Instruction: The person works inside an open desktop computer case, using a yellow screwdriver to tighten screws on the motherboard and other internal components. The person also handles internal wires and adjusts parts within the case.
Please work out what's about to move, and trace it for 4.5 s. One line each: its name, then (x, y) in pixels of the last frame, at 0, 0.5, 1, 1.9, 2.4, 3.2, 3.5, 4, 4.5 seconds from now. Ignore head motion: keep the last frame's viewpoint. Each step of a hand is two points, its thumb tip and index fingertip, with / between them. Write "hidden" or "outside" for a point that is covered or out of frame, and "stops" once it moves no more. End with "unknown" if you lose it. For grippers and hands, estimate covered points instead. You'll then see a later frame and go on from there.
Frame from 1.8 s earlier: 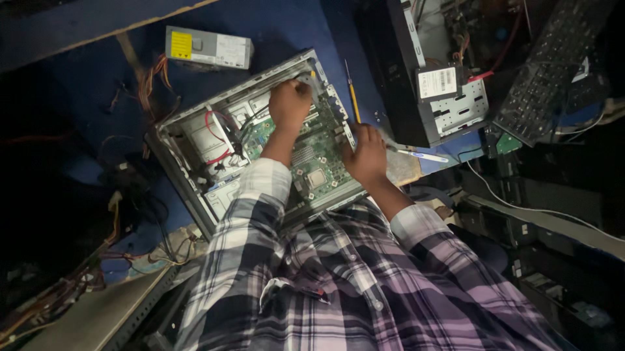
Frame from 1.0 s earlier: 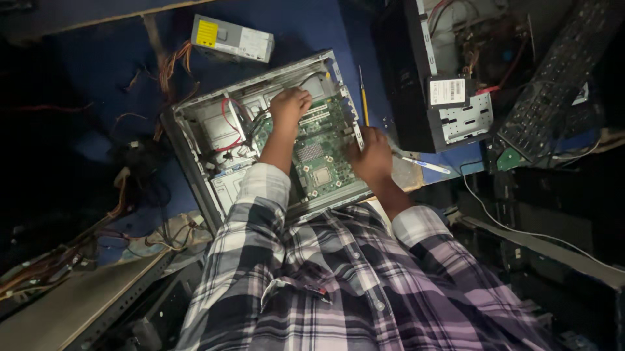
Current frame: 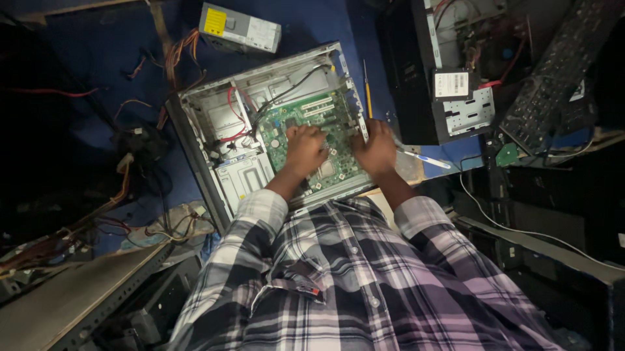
green motherboard: (311, 142) (310, 140) (309, 145) (306, 146) (310, 147) (306, 149) (315, 134) (327, 114) (294, 140)
left hand: (327, 151)/(326, 133) (328, 155)/(328, 130) (270, 149)/(258, 132) (272, 142)/(264, 131) (271, 143)/(263, 132) (275, 122)/(250, 101) (258, 114)/(258, 98) (254, 137)/(252, 118) (236, 109)/(264, 114)
right hand: (360, 135)/(367, 122) (358, 133)/(367, 121) (357, 134)/(365, 122) (313, 163)/(321, 130) (313, 158)/(314, 136) (311, 163)/(310, 140) (322, 143)/(325, 121) (333, 122)/(333, 93) (308, 151)/(299, 127)

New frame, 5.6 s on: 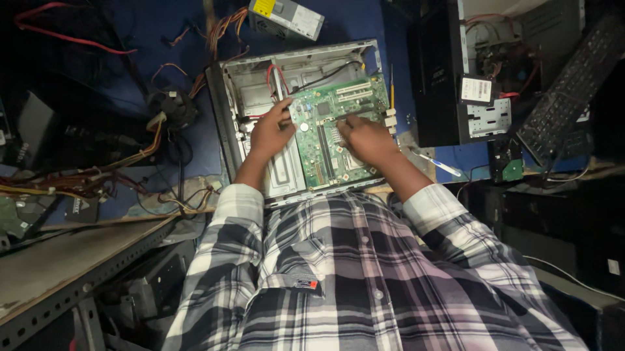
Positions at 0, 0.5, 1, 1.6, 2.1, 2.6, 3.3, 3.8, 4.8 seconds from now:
left hand: (295, 126)/(289, 100) (295, 128)/(288, 98) (291, 125)/(284, 91) (292, 122)/(290, 105) (290, 121)/(289, 108) (292, 125)/(294, 115) (294, 125)/(292, 117) (296, 129)/(286, 130) (299, 130)/(286, 131)
right hand: (342, 144)/(340, 125) (343, 146)/(345, 133) (343, 144)/(343, 131) (339, 145)/(342, 132) (333, 151)/(334, 135) (331, 152)/(333, 134) (330, 149)/(329, 131) (334, 148)/(332, 130) (335, 146)/(332, 129)

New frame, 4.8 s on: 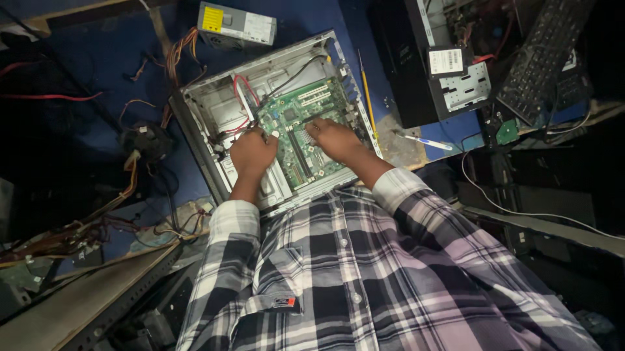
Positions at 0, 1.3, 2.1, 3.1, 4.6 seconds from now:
left hand: (275, 136)/(263, 140) (281, 133)/(256, 106) (280, 137)/(264, 112) (282, 139)/(266, 110) (286, 139)/(271, 111)
right hand: (315, 144)/(308, 128) (344, 148)/(338, 138) (282, 101)/(276, 92) (262, 103)/(255, 104) (260, 91)/(256, 98)

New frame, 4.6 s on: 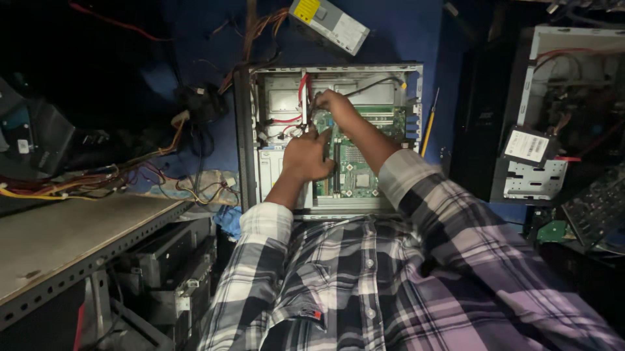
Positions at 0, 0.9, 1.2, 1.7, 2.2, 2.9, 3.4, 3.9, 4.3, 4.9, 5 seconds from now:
black cable with yellow connector: (361, 90) (360, 90) (361, 90) (358, 87) (360, 87) (358, 90) (350, 101) (331, 107) (324, 100) (352, 98) (355, 101)
left hand: (328, 162)/(325, 129) (325, 156)/(331, 140) (326, 155)/(332, 143) (326, 157)/(329, 145) (328, 150)/(323, 142) (329, 149)/(325, 148) (329, 151)/(326, 148) (328, 150)/(327, 146) (329, 152)/(327, 148) (325, 146)/(322, 142) (325, 144)/(320, 140)
right hand: (321, 99)/(314, 103) (323, 109)/(323, 104) (317, 114)/(318, 101) (312, 128)/(313, 108) (329, 126)/(318, 117) (337, 99)/(331, 88) (334, 106)/(340, 99) (331, 111)/(329, 110) (323, 104)/(319, 100) (406, 133)/(404, 119) (416, 160)/(418, 143)

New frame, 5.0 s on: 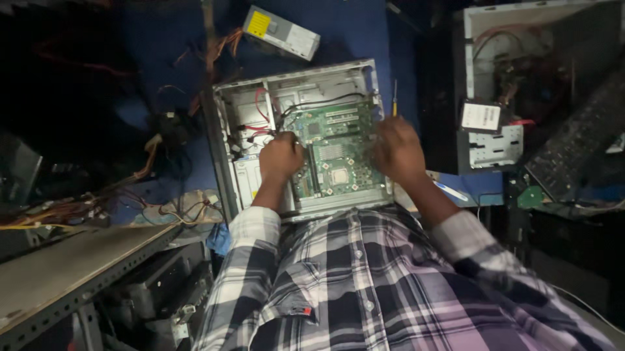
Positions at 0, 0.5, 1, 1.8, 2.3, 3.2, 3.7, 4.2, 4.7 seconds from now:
left hand: (298, 145)/(294, 142) (299, 151)/(292, 147) (295, 157)/(288, 149) (295, 163)/(290, 156) (294, 165)/(291, 156) (294, 164)/(291, 155) (296, 163)/(292, 156) (297, 161)/(291, 157) (295, 157)/(296, 149)
right hand: (380, 143)/(378, 126) (355, 189)/(353, 183) (336, 168)/(337, 146) (322, 167)/(329, 149) (322, 165)/(331, 148) (323, 170)/(332, 151) (323, 168)/(333, 149) (329, 178)/(334, 154) (412, 178)/(407, 179)

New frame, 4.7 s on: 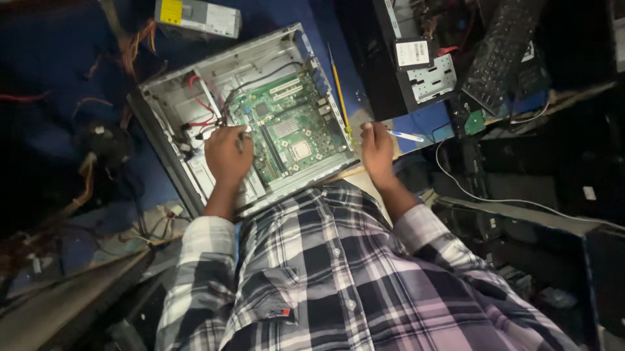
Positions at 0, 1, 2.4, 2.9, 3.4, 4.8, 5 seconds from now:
long yellow screwdriver: (340, 97) (421, 71) (310, 129) (298, 136) (302, 138) (338, 147) (352, 141)
small metal screw: hidden hidden (218, 120) (206, 133) (211, 130) (255, 128) (266, 122)
left hand: (247, 137)/(245, 130) (376, 93)/(376, 92) (207, 126)/(215, 121) (195, 137)/(199, 130) (204, 131)/(207, 125) (258, 141)/(262, 131) (261, 148)/(267, 134)
right hand: (367, 127)/(363, 130) (434, 134)/(427, 129) (362, 143)/(363, 134) (347, 148)/(348, 139) (350, 151)/(351, 142) (390, 172)/(387, 157) (407, 162)/(405, 147)

